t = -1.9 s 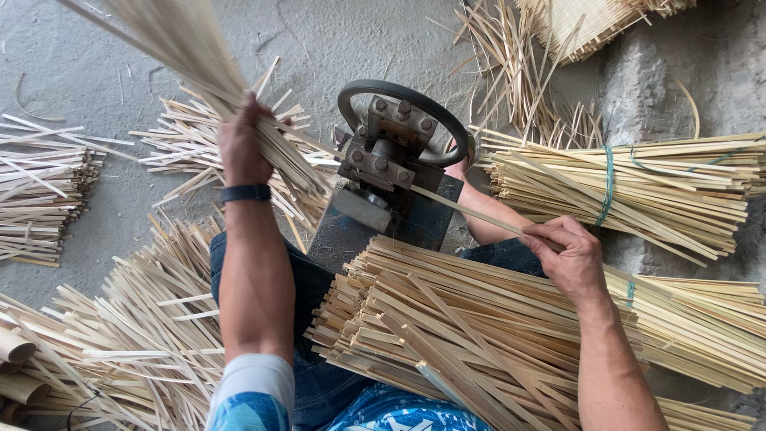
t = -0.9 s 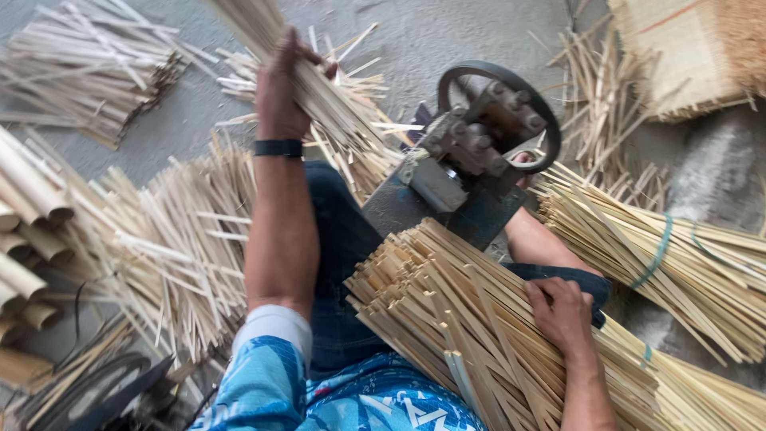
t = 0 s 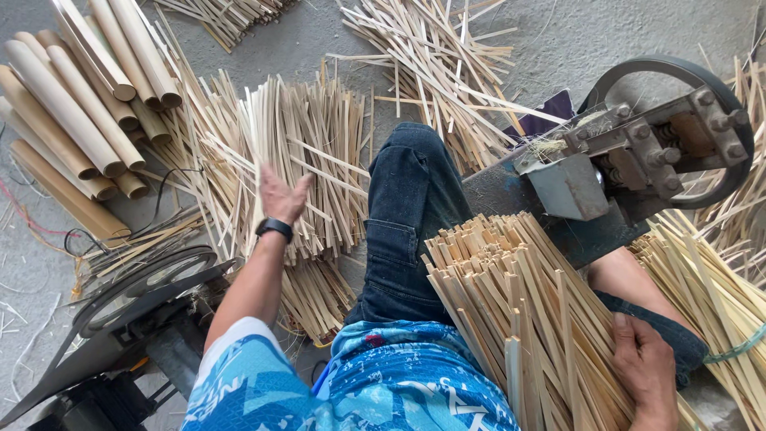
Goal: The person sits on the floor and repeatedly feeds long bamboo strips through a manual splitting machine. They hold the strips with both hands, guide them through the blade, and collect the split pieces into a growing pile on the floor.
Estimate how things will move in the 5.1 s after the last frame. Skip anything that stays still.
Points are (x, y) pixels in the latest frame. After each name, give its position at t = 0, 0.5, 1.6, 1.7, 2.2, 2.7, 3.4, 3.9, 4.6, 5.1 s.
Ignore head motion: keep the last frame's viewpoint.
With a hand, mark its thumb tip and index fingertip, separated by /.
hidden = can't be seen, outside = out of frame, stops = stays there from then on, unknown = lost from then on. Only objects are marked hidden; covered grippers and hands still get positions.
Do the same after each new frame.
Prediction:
large loose bundle of bamboo strips: (551, 341) (553, 381) (575, 381) (580, 385) (567, 388) (596, 401) stops
bunch of split bamboo strips: hidden hidden hidden hidden hidden hidden hidden hidden (539, 69) (526, 52)
single bamboo strip: hidden hidden hidden hidden hidden (662, 360) (554, 125) (483, 11) hidden hidden
single bamboo strip: hidden hidden hidden hidden hidden hidden hidden (615, 355) (605, 259) (524, 38)
left hand: (317, 165)/(258, 143) (488, 369)/(459, 305) (436, 270)/(452, 284) (433, 276)/(413, 248) (441, 363)/(490, 372) (490, 312)/(498, 276) (564, 92)/(561, 88) (509, 41)/(520, 42) (568, 86)/(560, 96) (548, 50)/(553, 63)
right hand: (618, 316)/(622, 314) (561, 327)/(552, 309) (572, 324)/(595, 299) (577, 324)/(592, 307) (589, 328)/(594, 326) (655, 358)/(660, 349) (601, 331)/(607, 329) (605, 358)/(612, 351) (623, 325)/(636, 320) (635, 368)/(635, 359)

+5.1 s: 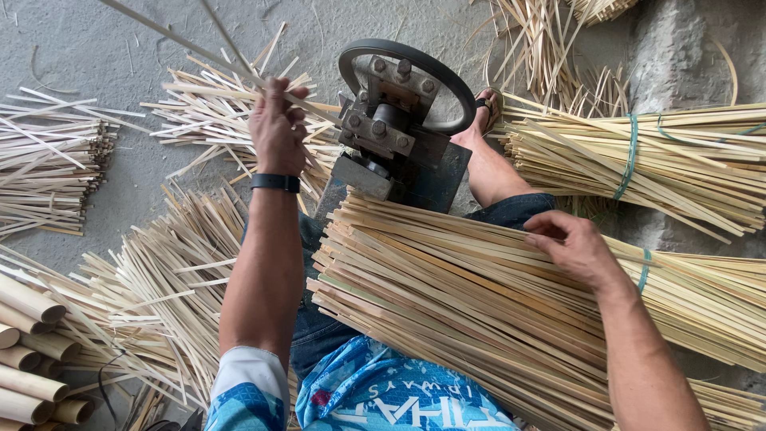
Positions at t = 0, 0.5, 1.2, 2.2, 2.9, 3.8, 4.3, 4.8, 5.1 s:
bunch of split bamboo strips: (257, 81) (260, 96) (276, 82) (275, 83) (244, 89) (267, 95) (228, 103) (269, 101) (271, 94)
single bamboo strip: hidden (548, 210) (242, 66) hidden hidden hidden hidden hidden hidden
single bamboo strip: hidden hidden hidden hidden (503, 250) (309, 112) hidden hidden hidden
single bamboo strip: hidden hidden hidden hidden hidden hidden (530, 259) (486, 199) (295, 104)
left hand: (269, 71)/(287, 74) (272, 77)/(285, 95) (290, 73)/(307, 81) (298, 77)/(313, 88) (243, 74)/(271, 80) (280, 86)/(299, 93) (219, 94)/(247, 96) (291, 95)/(300, 101) (279, 90)/(302, 98)
right hand: (526, 240)/(525, 233) (564, 226)/(564, 216) (516, 236)/(516, 225) (493, 235)/(495, 228) (515, 253)/(519, 245) (496, 242)/(498, 234) (541, 258)/(538, 255) (522, 219)/(527, 213) (507, 245)/(510, 236)

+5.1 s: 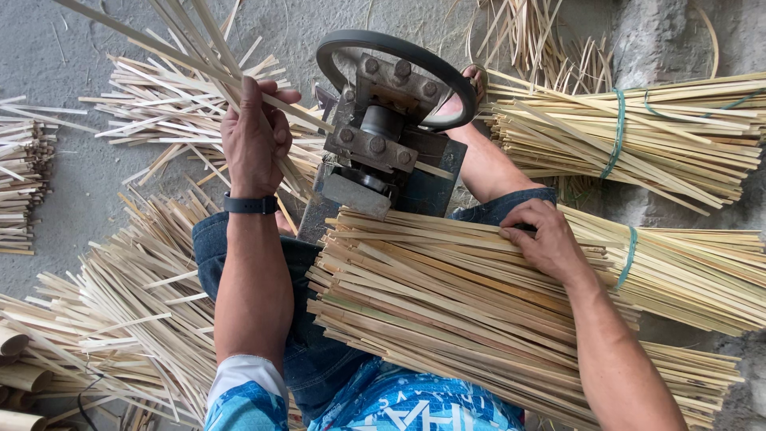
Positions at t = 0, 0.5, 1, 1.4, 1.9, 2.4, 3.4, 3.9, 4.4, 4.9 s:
bunch of split bamboo strips: (233, 86) (195, 102) (236, 95) (194, 98) (237, 101) (218, 95) (239, 92) (191, 102) (207, 100) (226, 105)
single bamboo strip: hidden (564, 213) (277, 102) (165, 83) hidden hidden hidden hidden hidden hidden
single bamboo strip: hidden hidden hidden (552, 230) (457, 176) (182, 79) hidden hidden hidden hidden
left hand: (243, 81)/(271, 88) (190, 88)/(223, 91) (247, 81)/(268, 88) (190, 87)/(223, 91) (261, 87)/(275, 101) (217, 81)/(244, 91) (253, 82)/(272, 88) (186, 89)/(215, 91) (201, 86)/(228, 89) (236, 89)/(253, 94)
right hand: (500, 235)/(502, 225) (539, 208)/(540, 203) (497, 234)/(499, 225) (551, 232)/(550, 228) (507, 211)/(515, 195) (538, 236)/(542, 234) (494, 243)/(497, 234) (521, 255)/(520, 239) (517, 251)/(517, 245) (566, 257)/(565, 249)

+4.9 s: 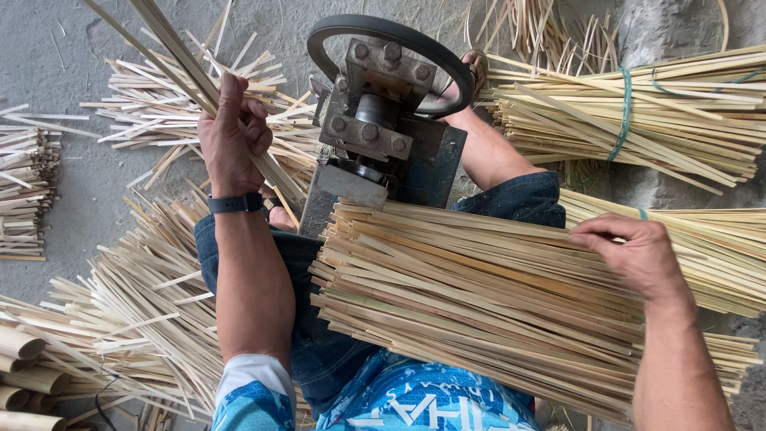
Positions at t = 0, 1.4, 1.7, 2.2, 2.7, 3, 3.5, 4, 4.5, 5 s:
bunch of split bamboo strips: (215, 98) (187, 95) (225, 94) (186, 95) (223, 91) (229, 88) (204, 93) (223, 89) (227, 74) (162, 97)
single bamboo strip: (563, 236) (562, 199) (438, 159) (162, 71) hidden hidden hidden hidden hidden hidden
single bamboo strip: hidden hidden hidden (575, 212) (436, 155) (211, 63) hidden hidden hidden hidden
single bamboo strip: hidden hidden hidden hidden hidden hidden (560, 197) (218, 68) hidden hidden
left hand: (225, 81)/(243, 86) (186, 84)/(214, 78) (233, 77)/(258, 80) (184, 83)/(215, 82) (241, 74)/(265, 85) (233, 71)/(259, 77) (207, 71)/(230, 81) (236, 67)/(259, 79) (237, 46)/(254, 57) (164, 82)/(195, 90)
right hand: (574, 241)/(573, 233) (550, 196)/(551, 192) (510, 209)/(516, 190) (591, 211)/(591, 210) (511, 214)/(524, 191) (518, 220)/(517, 216) (545, 191)/(545, 186) (509, 225)/(509, 221) (518, 224)/(517, 217) (587, 206)/(592, 197)

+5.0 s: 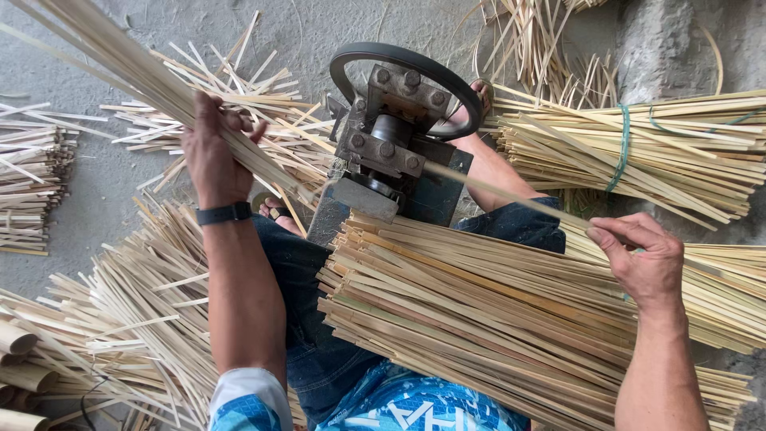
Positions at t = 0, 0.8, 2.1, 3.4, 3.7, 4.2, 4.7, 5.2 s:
bunch of split bamboo strips: (191, 108) (245, 102) (204, 105) (220, 105) (236, 105) (262, 107) (219, 109) (261, 108)
single bamboo strip: (580, 224) (221, 82) hidden hidden hidden hidden hidden hidden
single bamboo strip: hidden hidden hidden (550, 251) (557, 224) (264, 95) hidden hidden
single bamboo strip: hidden hidden hidden hidden hidden hidden (549, 248) (465, 186)
left hand: (196, 94)/(222, 103) (252, 91)/(273, 100) (199, 94)/(227, 99) (224, 94)/(243, 100) (249, 94)/(260, 99) (281, 96)/(290, 104) (224, 91)/(243, 103) (287, 99)/(290, 93)
right hand: (586, 234)/(591, 226) (521, 250)/(521, 244) (572, 231)/(572, 235) (559, 256)/(562, 250) (542, 220)/(550, 217) (509, 247)/(508, 242) (558, 259)/(559, 248) (525, 229)/(532, 208)

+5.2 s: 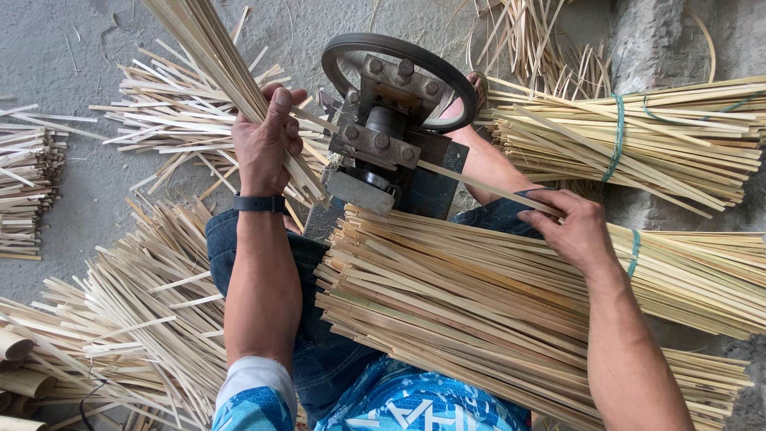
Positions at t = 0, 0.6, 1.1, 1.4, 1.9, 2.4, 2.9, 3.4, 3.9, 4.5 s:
bunch of split bamboo strips: (251, 102) (229, 99) (238, 100) (251, 102) (196, 103) (228, 103) (247, 98) (198, 102) (243, 98) (233, 98)
single bamboo strip: (461, 178) (184, 79) hidden hidden hidden hidden hidden hidden hidden hidden
single bamboo strip: hidden (559, 238) (479, 188) (269, 98) hidden hidden hidden hidden hidden hidden
single bamboo strip: hidden hidden hidden hidden hidden (559, 216) (218, 72) hidden hidden hidden
single bamboo strip: hidden hidden hidden hidden hidden hidden hidden (549, 206) (181, 72) hidden
left hand: (277, 92)/(281, 86) (237, 86)/(251, 91) (262, 93)/(265, 90) (267, 88)/(272, 87) (198, 87)/(215, 96) (252, 88)/(254, 81) (267, 85)/(273, 91) (204, 86)/(227, 98) (263, 86)/(272, 88) (257, 88)/(261, 86)
right hand: (522, 220)/(529, 199) (547, 231)/(545, 224) (507, 203)/(508, 193) (496, 245)/(497, 230) (515, 236)/(516, 230) (536, 215)/(540, 205) (508, 237)/(508, 231) (521, 210)/(521, 198) (503, 241)/(504, 235) (524, 206)/(525, 196)

